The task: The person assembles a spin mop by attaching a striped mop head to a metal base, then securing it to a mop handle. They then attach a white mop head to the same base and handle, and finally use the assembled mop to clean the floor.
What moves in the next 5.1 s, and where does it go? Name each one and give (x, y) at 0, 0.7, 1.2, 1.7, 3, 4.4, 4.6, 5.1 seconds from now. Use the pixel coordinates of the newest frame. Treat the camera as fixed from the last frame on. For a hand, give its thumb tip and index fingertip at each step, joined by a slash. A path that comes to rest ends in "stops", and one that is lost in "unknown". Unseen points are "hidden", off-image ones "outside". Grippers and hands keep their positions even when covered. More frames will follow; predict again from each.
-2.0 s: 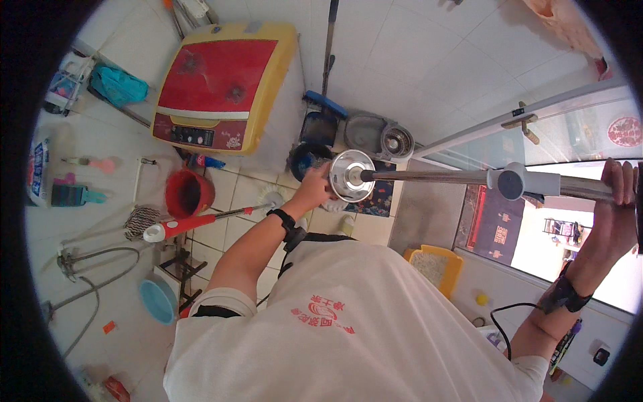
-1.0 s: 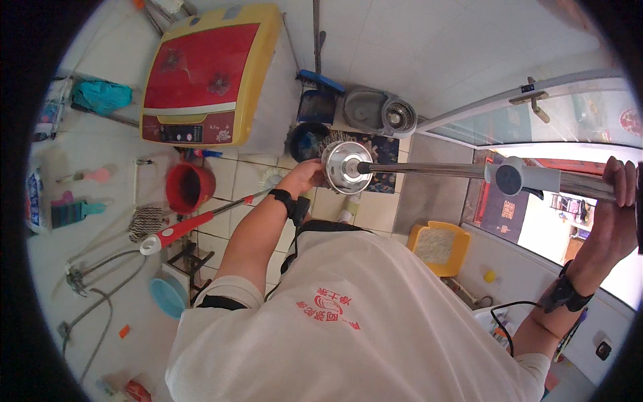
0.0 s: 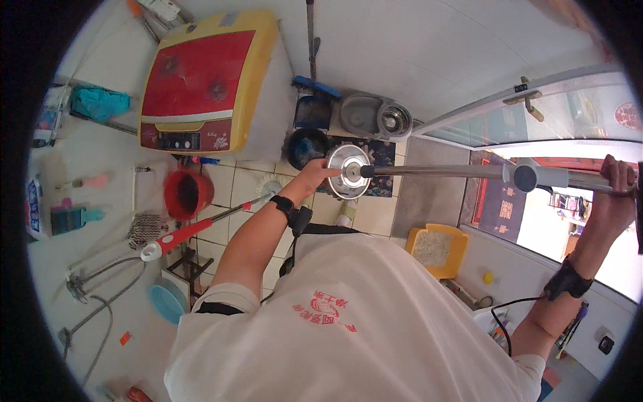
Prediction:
steel mop handle with round metal base: (520, 178) (480, 191) (425, 179) (420, 197) (390, 137) (381, 142) stops
gray and white striped mop head: (331, 176) (309, 136) (337, 80) (378, 100) (389, 148) (383, 150) stops
left hand: (341, 171)/(342, 168) (319, 156)/(309, 156) (340, 131)/(331, 121) (363, 149)/(375, 132) (390, 119)/(373, 122) (406, 122)/(394, 124) (415, 119)/(398, 126) (414, 125)/(399, 126)

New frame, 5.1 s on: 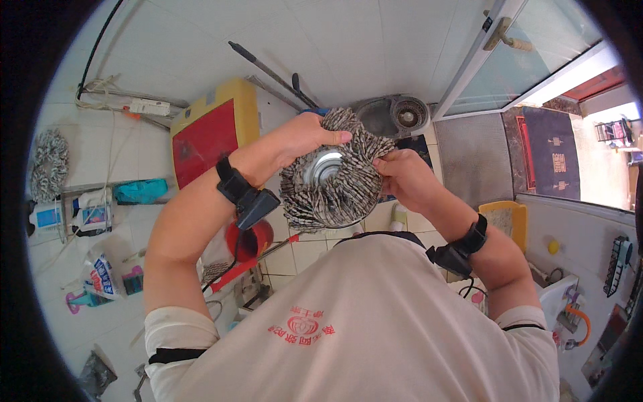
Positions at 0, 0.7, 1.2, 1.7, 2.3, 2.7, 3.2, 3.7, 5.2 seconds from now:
steel mop handle with round metal base: (327, 169) (325, 158) (325, 156) (326, 149) (325, 149) (325, 149) (323, 149) (324, 152) (327, 158)
gray and white striped mop head: (335, 174) (332, 164) (330, 167) (336, 158) (336, 159) (336, 159) (336, 159) (335, 158) (337, 168)
left hand: (353, 136)/(349, 140) (316, 135)/(300, 122) (302, 148)/(287, 139) (336, 217)/(340, 173) (321, 212)/(344, 182) (323, 218)/(345, 185) (314, 223)/(339, 181) (325, 224)/(335, 184) (297, 186)/(307, 171)
right hand: (373, 157)/(365, 167) (373, 150)/(365, 159) (375, 148)/(364, 158) (376, 143)/(363, 153) (376, 143)/(362, 150) (375, 143)/(351, 148) (375, 138)/(349, 141) (374, 139)/(346, 142) (364, 192)/(360, 163)

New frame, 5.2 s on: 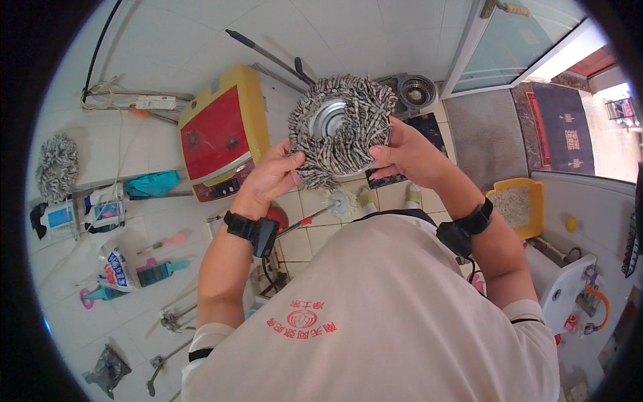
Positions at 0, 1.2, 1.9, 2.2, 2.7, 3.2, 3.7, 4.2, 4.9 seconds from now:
steel mop handle with round metal base: (330, 121) (345, 118) (353, 114) (354, 112) (354, 119) (354, 124) (343, 129) (331, 146) (386, 149)
gray and white striped mop head: (341, 131) (353, 130) (363, 127) (364, 126) (362, 129) (364, 134) (352, 137) (343, 153) (325, 105)
left hand: (301, 151)/(312, 138) (324, 145)/(328, 140) (341, 146)/(345, 140) (346, 147)/(350, 137) (329, 99)/(345, 108) (338, 106)/(343, 110) (356, 91)/(350, 88) (356, 116)/(353, 110) (378, 145)/(385, 139)
right hand: (369, 149)/(364, 124) (383, 158)/(372, 138) (368, 166)/(372, 146) (372, 165)/(370, 149) (376, 173)/(369, 158) (377, 185)/(369, 167) (393, 140)/(385, 150) (377, 139)/(377, 154) (367, 81)/(359, 94)

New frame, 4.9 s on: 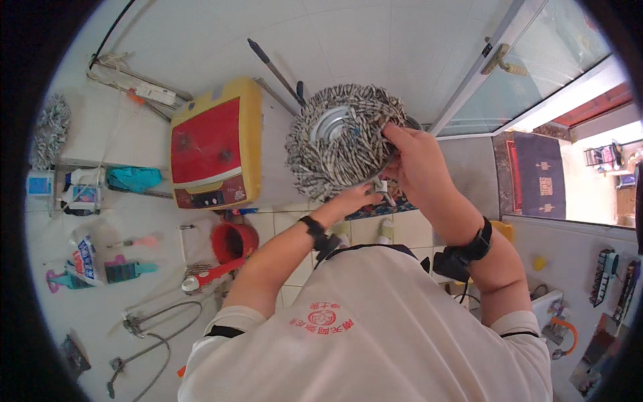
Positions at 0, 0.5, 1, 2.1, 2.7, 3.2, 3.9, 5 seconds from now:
steel mop handle with round metal base: (382, 187) (439, 203) (457, 187) (380, 152) (304, 229) (195, 266) (174, 215) (177, 203)
gray and white striped mop head: (343, 140) (320, 122) (388, 171) (391, 204) (327, 253) (263, 278) (225, 216) (226, 211)
red-handled mop with white head: (233, 265) (233, 265) (233, 265) (233, 265) (233, 265) (233, 265) (233, 265) (201, 206)
left hand: (371, 182)/(376, 176) (402, 163)/(407, 170) (418, 166)/(421, 174) (311, 267)/(311, 261) (296, 316)/(293, 312) (293, 344)/(294, 341) (216, 256)/(204, 235) (208, 213)/(200, 204)
right hand: (385, 126)/(375, 136) (424, 233)/(420, 230) (460, 204)/(475, 170) (361, 150)/(367, 141) (265, 267)/(265, 257) (165, 291)/(169, 284) (148, 228)/(155, 220) (149, 209)/(155, 204)

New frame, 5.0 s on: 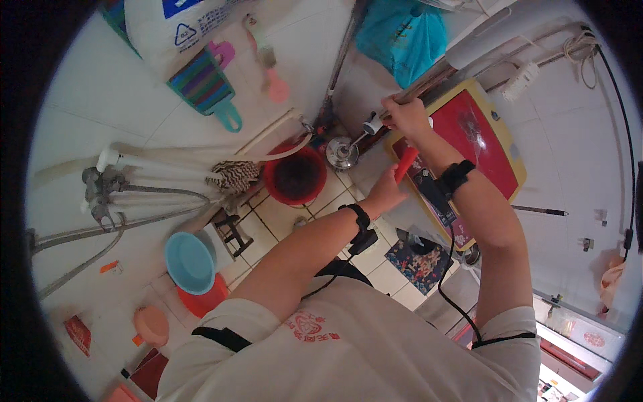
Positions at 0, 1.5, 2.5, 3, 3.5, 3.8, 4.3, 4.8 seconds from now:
steel mop handle with round metal base: (374, 124) (395, 112) (427, 205) (444, 287) stops
red-handled mop with white head: (400, 173) (375, 252) (471, 293) (513, 329) (526, 302) (524, 311) (530, 317) (552, 279)
left hand: (406, 194)/(396, 166) (377, 265)/(386, 259) (534, 295)/(524, 285) (606, 288)/(591, 288) (621, 252)/(609, 251) (615, 265)/(604, 266) (604, 276)/(595, 276) (587, 262)/(584, 258)
right hand: (382, 100)/(384, 103) (396, 102)/(396, 114) outside outside outside outside outside (504, 376)/(502, 379)

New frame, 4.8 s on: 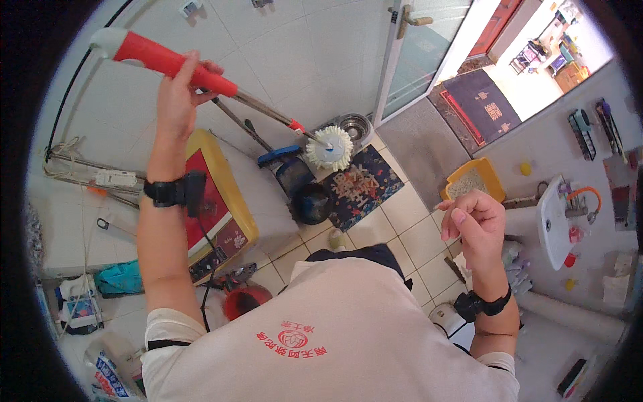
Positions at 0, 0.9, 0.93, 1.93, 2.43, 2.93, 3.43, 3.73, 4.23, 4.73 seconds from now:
red-handled mop with white head: (256, 105) (311, 68) (310, 69) (301, 63) (319, 86) (323, 90) (320, 94) (321, 98) (310, 67) (309, 79)
left hand: (192, 56)/(200, 58) (309, 56)/(304, 59) (309, 58)/(305, 61) (316, 80)/(310, 75) (330, 128)/(330, 130) (333, 131)/(334, 132) (333, 131)/(327, 133) (332, 138)/(326, 141) (332, 72)/(322, 69) (329, 77)/(321, 81)
right hand: (453, 211)/(458, 221) (400, 70)/(403, 73) (395, 67)/(396, 69) (284, 31)/(290, 32) (295, 22)/(297, 22) (298, 23)/(302, 25) (296, 30)/(301, 32) (299, 36)/(301, 37) (302, 44)/(303, 44) (305, 63)/(306, 61)

